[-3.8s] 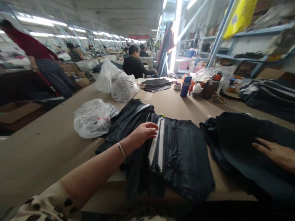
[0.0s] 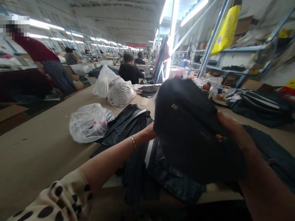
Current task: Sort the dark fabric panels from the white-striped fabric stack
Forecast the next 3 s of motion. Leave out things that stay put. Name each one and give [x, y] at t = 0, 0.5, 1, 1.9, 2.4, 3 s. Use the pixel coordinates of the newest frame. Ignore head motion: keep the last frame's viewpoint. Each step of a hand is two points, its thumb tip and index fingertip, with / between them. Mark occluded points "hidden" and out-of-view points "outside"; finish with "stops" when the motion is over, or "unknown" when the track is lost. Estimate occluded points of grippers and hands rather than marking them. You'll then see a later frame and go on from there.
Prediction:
dark fabric panel with zipper: [196, 132] [199, 134] [201, 136] [266, 139] [229, 143] [229, 143]
dark fabric panel with gold ring: hidden [176, 161] [176, 161] [176, 161] [176, 161] [179, 152]

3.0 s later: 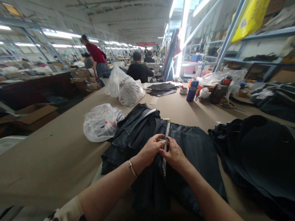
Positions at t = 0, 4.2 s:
right hand: [160, 148]/[165, 137] [174, 145]/[174, 150]

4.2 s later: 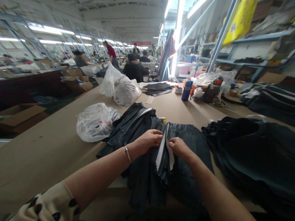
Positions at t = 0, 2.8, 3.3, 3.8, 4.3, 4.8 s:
dark fabric panel with gold ring: [190, 155] outside [274, 166] [248, 158] stops
left hand: [164, 137]/[163, 135] [167, 129]/[167, 124] [166, 140]/[165, 139] [162, 142]/[164, 138] [162, 136]/[162, 139] [165, 138]/[165, 139]
right hand: [169, 143]/[170, 148] outside [257, 144]/[264, 132] [239, 139]/[229, 132] [156, 145]/[162, 142] [174, 146]/[175, 149]

